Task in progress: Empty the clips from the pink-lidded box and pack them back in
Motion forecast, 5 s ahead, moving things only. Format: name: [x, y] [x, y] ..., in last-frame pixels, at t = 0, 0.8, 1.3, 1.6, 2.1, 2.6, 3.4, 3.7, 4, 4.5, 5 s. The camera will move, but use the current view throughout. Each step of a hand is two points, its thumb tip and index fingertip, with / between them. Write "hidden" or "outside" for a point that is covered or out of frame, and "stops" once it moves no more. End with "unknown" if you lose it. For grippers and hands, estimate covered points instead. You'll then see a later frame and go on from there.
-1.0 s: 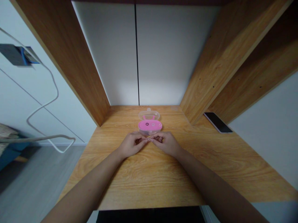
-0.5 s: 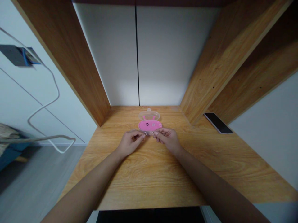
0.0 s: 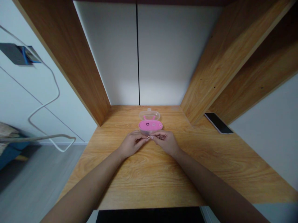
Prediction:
small pale ring: [149, 138] [152, 128] [152, 124] hidden hidden hidden hidden hidden hidden hidden hidden
left hand: [148, 140]/[150, 141] [149, 142]/[151, 141] [148, 141]/[150, 141] [144, 135]/[145, 133] [143, 134]/[144, 123] [142, 133]/[143, 124] [142, 133]/[137, 119] [143, 133]/[137, 119] [143, 133]/[143, 123] stops
right hand: [150, 137]/[149, 137] [154, 129]/[153, 129] [154, 124]/[152, 125] [168, 124]/[164, 122] [167, 128]/[162, 127] [164, 125]/[163, 119] [156, 135]/[164, 113] [156, 135]/[158, 123] [156, 135]/[158, 124] [153, 137]/[157, 124] [152, 136]/[155, 119]

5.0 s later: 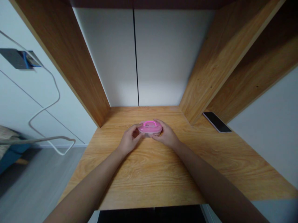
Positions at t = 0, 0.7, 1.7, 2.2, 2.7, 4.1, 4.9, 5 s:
clear plastic box with hinged lid: [150, 129] [150, 129] [155, 125] [172, 117] hidden [187, 118] stops
pink oval tray: [150, 128] [150, 128] [155, 122] [172, 115] hidden [187, 115] stops
left hand: [144, 134]/[144, 126] [143, 134]/[143, 124] [142, 135]/[139, 122] [142, 135]/[140, 123] [142, 135]/[143, 131] [142, 138]/[144, 135] stops
right hand: [152, 136]/[154, 120] [154, 136]/[154, 120] [158, 131]/[159, 117] [169, 121]/[178, 115] unknown

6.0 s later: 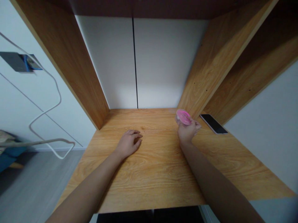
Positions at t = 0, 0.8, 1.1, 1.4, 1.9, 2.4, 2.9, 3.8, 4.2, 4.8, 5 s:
clear plastic box with hinged lid: [183, 118] [158, 122] [148, 130] [146, 134] [145, 135] [143, 136] [144, 137] [145, 134] stops
pink oval tray: [184, 116] [158, 119] [148, 128] [146, 132] [145, 133] [142, 134] [143, 134] [145, 131] stops
left hand: [141, 140]/[143, 137] [141, 140]/[142, 134] [143, 140]/[138, 124] [145, 142]/[141, 126] [144, 143]/[141, 127] [146, 144]/[141, 130] [145, 144]/[140, 131] [143, 142]/[139, 124] [144, 143]/[136, 121] [141, 136]/[138, 123] [142, 137]/[138, 123]
right hand: [182, 122]/[188, 117] [163, 126]/[163, 119] [156, 133]/[153, 126] [153, 139]/[151, 130] [149, 142]/[143, 136] [149, 141]/[141, 134] [149, 141]/[140, 133] [152, 138]/[149, 127] [154, 133]/[153, 125] [154, 135]/[152, 128] [154, 135]/[152, 128]

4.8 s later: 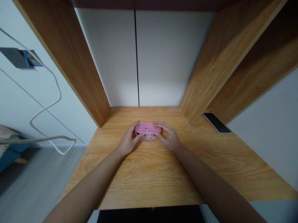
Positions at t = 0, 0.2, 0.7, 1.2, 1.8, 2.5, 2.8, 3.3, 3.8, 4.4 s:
clear plastic box with hinged lid: [148, 133] [148, 133] [148, 132] [149, 132] [151, 131] [156, 126] stops
pink oval tray: [148, 129] [148, 129] [148, 130] [149, 130] [149, 129] [141, 132] [136, 135] [131, 137] [129, 137] [137, 140]
small dark ring: hidden hidden hidden [147, 128] [147, 126] [140, 130] [137, 132] [133, 133] [130, 136] [142, 133]
left hand: [142, 135]/[139, 121] [143, 135]/[139, 121] [144, 135]/[139, 121] [144, 135]/[137, 123] [142, 133]/[142, 132] [134, 130]/[131, 131] [131, 129]/[129, 131] [129, 132]/[128, 127] [128, 127]/[131, 126] [140, 131]/[140, 127]
right hand: [156, 133]/[153, 126] [156, 133]/[153, 126] [156, 132]/[154, 125] [159, 128]/[157, 122] [159, 127]/[158, 122] [166, 122]/[166, 117] stops

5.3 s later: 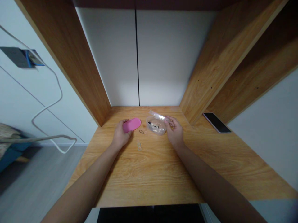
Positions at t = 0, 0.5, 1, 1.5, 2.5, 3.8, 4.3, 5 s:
clear plastic box with hinged lid: [156, 125] [157, 125] [157, 124] [158, 125] [155, 127] [154, 129] [152, 129] [145, 122]
pink oval tray: [132, 125] [138, 130] [141, 136] [127, 124] [124, 125] stops
left hand: [132, 130]/[129, 121] [131, 136]/[139, 130] [134, 139]/[140, 137] [124, 128]/[124, 119] [143, 138]/[144, 140] [143, 138]/[142, 122] [142, 136]/[142, 123] [137, 129]/[136, 122]
right hand: [165, 121]/[165, 117] [166, 120]/[167, 116] [166, 120]/[166, 117] [166, 120]/[167, 116] [164, 122]/[164, 117] [167, 122]/[163, 122] [167, 126]/[162, 123] [162, 125]/[164, 114]

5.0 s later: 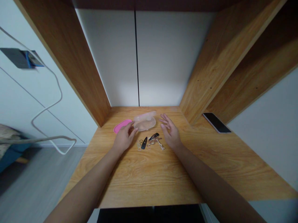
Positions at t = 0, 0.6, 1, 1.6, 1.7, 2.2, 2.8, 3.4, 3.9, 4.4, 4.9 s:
clear plastic box with hinged lid: [145, 123] [138, 117] [138, 117] [140, 124] [140, 124] [140, 123] [140, 123] [141, 123] [142, 123] [143, 125] [146, 126]
left hand: [137, 129]/[136, 122] [133, 128]/[129, 120] [135, 126]/[134, 120] [133, 125]/[130, 126] [133, 124]/[130, 124] [121, 122]/[122, 127] [130, 125]/[127, 125] [134, 127]/[132, 121] [137, 128]/[133, 121] [138, 129]/[135, 121] [139, 132]/[137, 124]
right hand: [162, 125]/[164, 114] [161, 125]/[162, 116] [161, 125]/[161, 117] [161, 126]/[161, 117] [161, 126]/[161, 117] [168, 120]/[168, 118] [161, 125]/[159, 125] [151, 143]/[150, 141] [153, 139]/[150, 138] stops

